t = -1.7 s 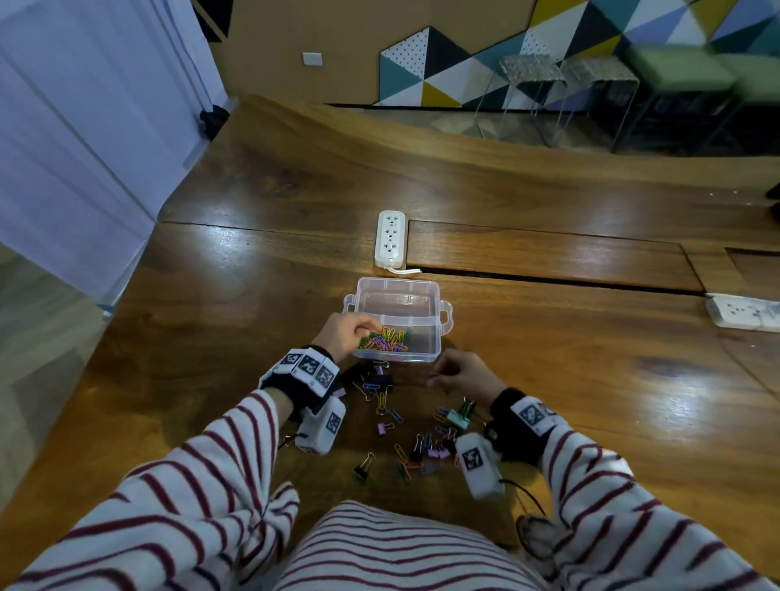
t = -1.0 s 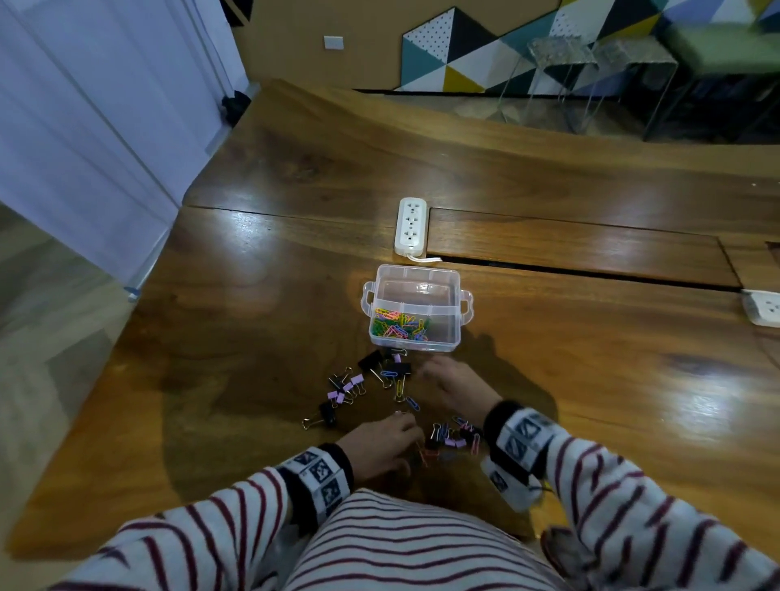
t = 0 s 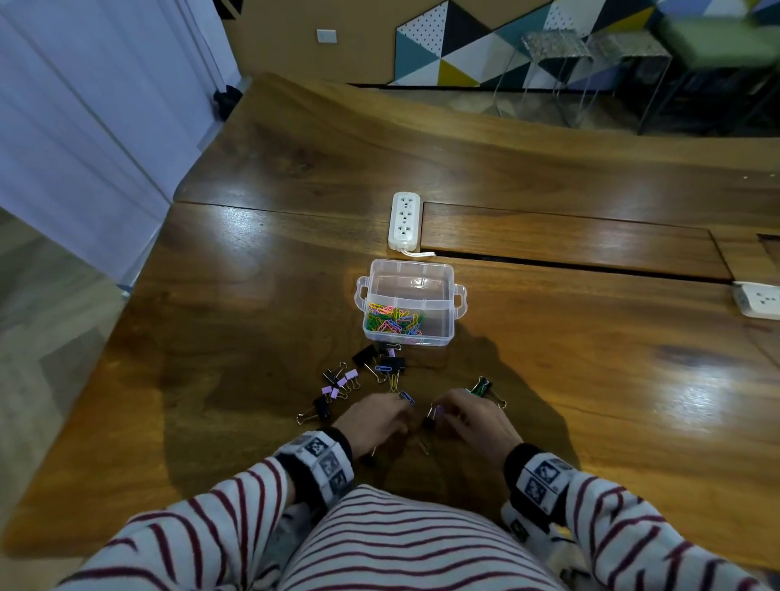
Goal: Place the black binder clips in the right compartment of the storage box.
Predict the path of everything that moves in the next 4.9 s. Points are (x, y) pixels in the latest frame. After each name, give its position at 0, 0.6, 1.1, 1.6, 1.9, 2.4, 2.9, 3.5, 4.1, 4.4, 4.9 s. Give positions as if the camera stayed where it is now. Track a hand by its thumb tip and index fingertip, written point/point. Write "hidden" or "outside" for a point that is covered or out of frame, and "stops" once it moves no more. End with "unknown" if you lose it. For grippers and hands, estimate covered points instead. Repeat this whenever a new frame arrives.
left hand: (406, 421)/(412, 409) (374, 361)/(377, 360) (380, 322)/(390, 308) (357, 429)/(374, 423) (370, 467)/(384, 453) (377, 450)/(388, 429) (376, 437)/(382, 426) (381, 367)/(388, 364) (378, 376)/(381, 374) (390, 383)/(396, 375) (392, 374)/(396, 374)
right hand: (444, 413)/(435, 404) (418, 442)/(410, 428) (423, 440)/(413, 429) (428, 303)/(424, 297) (411, 308)/(403, 305) (409, 402)/(405, 384) (403, 380)/(394, 372) (406, 381)/(402, 377) (410, 373)/(415, 371) (445, 370)/(439, 361) (443, 400)/(431, 388)

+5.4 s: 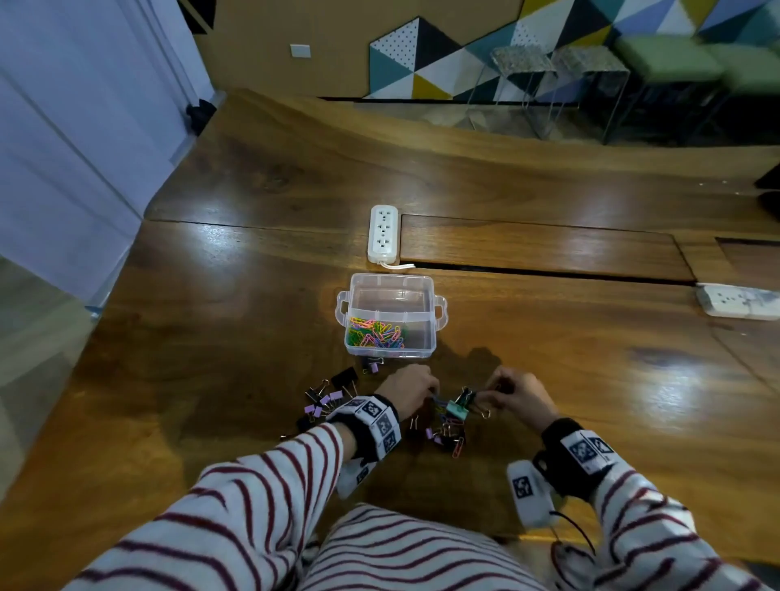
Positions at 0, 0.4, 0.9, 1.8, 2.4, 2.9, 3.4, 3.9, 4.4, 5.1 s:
teal binder clip: (457, 411) (457, 411) (457, 411) (457, 411) (469, 401) stops
left hand: (427, 389)/(434, 392) (434, 404)/(440, 396) (420, 400)/(419, 403) (373, 322)/(379, 320) (441, 409)/(446, 392) (433, 432)/(437, 399) (399, 341)/(399, 335) (372, 334)/(389, 333) (426, 418)/(440, 411) (460, 424)/(457, 405)
right hand: (480, 395)/(489, 393) (444, 337)/(452, 332) (403, 328)/(392, 328) (460, 411)/(456, 403) (471, 405)/(467, 390) (455, 412)/(450, 401) (490, 420)/(487, 415) (429, 329)/(415, 321) (487, 416)/(481, 402) (493, 426)/(488, 421)

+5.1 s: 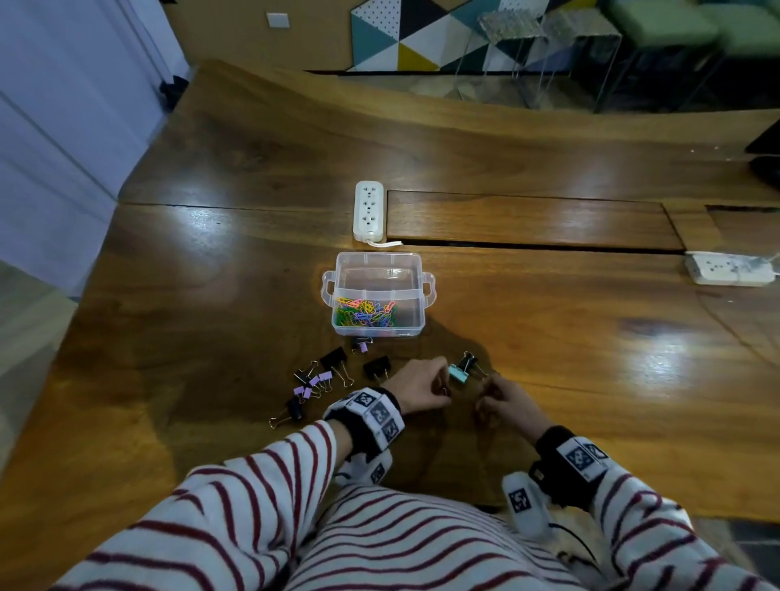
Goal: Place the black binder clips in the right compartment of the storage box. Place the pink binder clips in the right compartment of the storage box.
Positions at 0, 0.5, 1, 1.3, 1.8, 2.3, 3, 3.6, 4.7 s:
teal binder clip: (457, 373) (457, 373) (457, 373) (457, 373) (457, 373) (457, 373) (441, 379) (419, 383) (429, 382)
large black binder clip: (467, 362) (467, 362) (467, 362) (467, 362) (467, 362) (467, 362) (450, 374) hidden (447, 400)
left hand: (450, 400)/(446, 381) (381, 363)/(384, 348) (337, 351)/(353, 344) (298, 351)/(326, 352) (235, 395)/(254, 387) (208, 377)/(225, 365) (252, 340)/(273, 333) (358, 299)/(361, 298) (367, 382)/(381, 363)
right hand: (483, 401)/(478, 396) (442, 418)/(439, 398) (444, 410)/(445, 405) (364, 355)/(364, 350) (328, 382)/(313, 367) (311, 407)/(295, 379) (434, 385)/(443, 354) (440, 365)/(444, 361) (433, 373)/(427, 367)

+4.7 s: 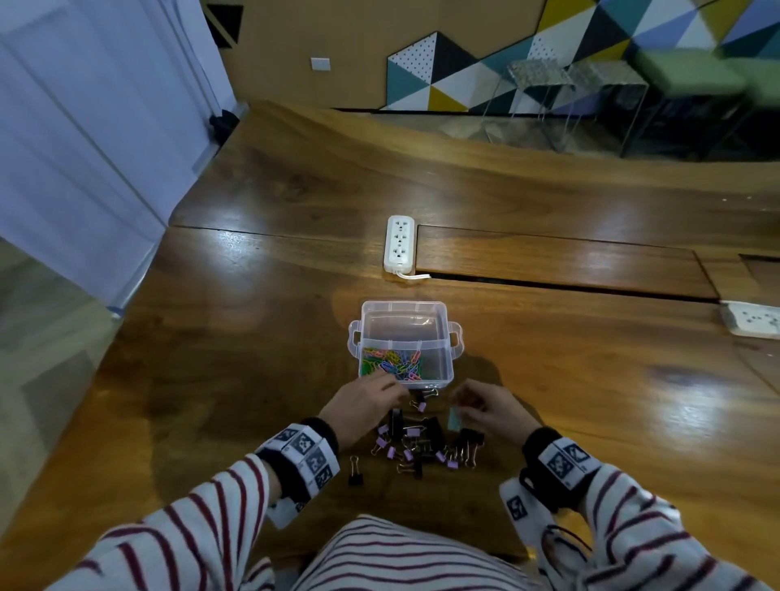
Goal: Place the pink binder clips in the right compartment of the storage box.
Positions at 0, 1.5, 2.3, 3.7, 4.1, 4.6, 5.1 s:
teal binder clip: (455, 418) (389, 316) stops
large black binder clip: (321, 439) (321, 439) (332, 393) (399, 326) stops
large black binder clip: (431, 429) (451, 402) (401, 335) hidden hidden hidden hidden
left hand: (392, 413)/(407, 395) (352, 346)/(353, 323) (332, 408)/(342, 380) (370, 430)/(380, 410) (356, 423)/(360, 409) (342, 419)/(338, 433) (360, 461)/(361, 445)
right hand: (458, 409)/(453, 402) (451, 393)/(442, 396) (486, 387)/(475, 378) (458, 381)/(451, 374) (478, 446)/(473, 431) (428, 357)/(420, 347) (456, 467)/(448, 425)

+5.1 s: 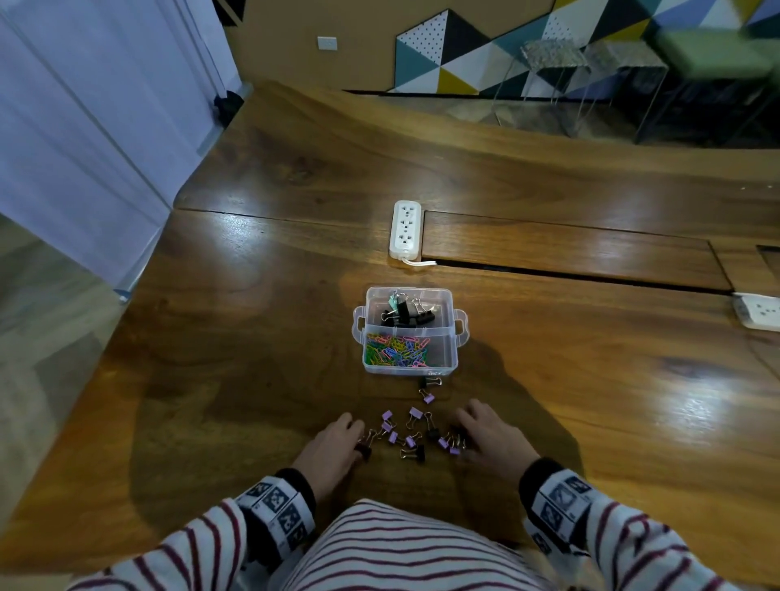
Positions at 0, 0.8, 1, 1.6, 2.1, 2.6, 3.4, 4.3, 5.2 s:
small black binder clip: (363, 451) (354, 425) (341, 400) (346, 395) (375, 314) (407, 303) hidden hidden hidden
small black binder clip: (419, 453) (419, 453) (419, 453) (419, 453) (419, 453) (419, 453) (419, 453) hidden (444, 331)
pink binder clip: (444, 442) (444, 442) (444, 442) (444, 442) (444, 442) (446, 397) (451, 317) hidden hidden
pink binder clip: (455, 451) (468, 424) (475, 403) (422, 310) hidden hidden hidden hidden hidden
left hand: (363, 446)/(364, 430) (361, 431)/(362, 418) (354, 411)/(359, 400) (346, 386)/(357, 387) (373, 318)/(380, 321) (400, 312)/(413, 295) (387, 427)/(415, 414) (388, 416)/(403, 403) (376, 417)/(389, 405)
right hand: (458, 453)/(452, 413) (469, 425)/(464, 416) (479, 412)/(470, 400) (444, 307)/(432, 293) (438, 441)/(419, 401) (443, 435)/(429, 415) (462, 313)/(460, 307) (421, 456)/(410, 415) (442, 340)/(435, 333)

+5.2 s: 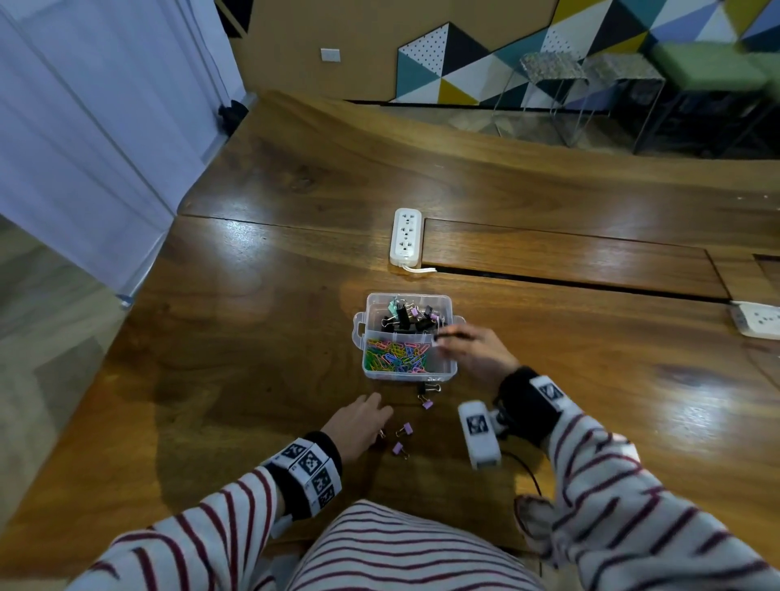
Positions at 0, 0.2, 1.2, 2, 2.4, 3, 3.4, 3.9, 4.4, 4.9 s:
small black binder clip: (444, 336) (431, 308) hidden hidden hidden hidden hidden hidden hidden hidden
small black binder clip: (423, 389) (423, 389) hidden (462, 368) (432, 300) hidden hidden hidden hidden hidden
pink binder clip: (427, 403) (427, 403) hidden (459, 365) (426, 303) hidden hidden hidden hidden hidden
pink binder clip: (397, 448) (397, 448) (397, 448) (397, 448) (403, 442) (390, 422) (357, 397) (356, 415) (375, 354) (390, 307)
left hand: (375, 423)/(388, 411) (373, 428)/(380, 417) (386, 313)/(385, 305) (395, 463)/(423, 422) (399, 442)/(413, 425) (387, 431)/(396, 423) (364, 406)/(368, 405) (356, 414)/(365, 420) (394, 370)/(404, 380) (381, 307)/(388, 303)
right hand: (441, 346)/(434, 338) (434, 318)/(426, 308) (427, 414)/(422, 399) (457, 366)/(450, 366) (437, 301)/(428, 296) (460, 332)/(457, 316) (392, 499)/(375, 496) (396, 484)/(385, 477) (412, 367)/(407, 362) (449, 360)/(459, 344)

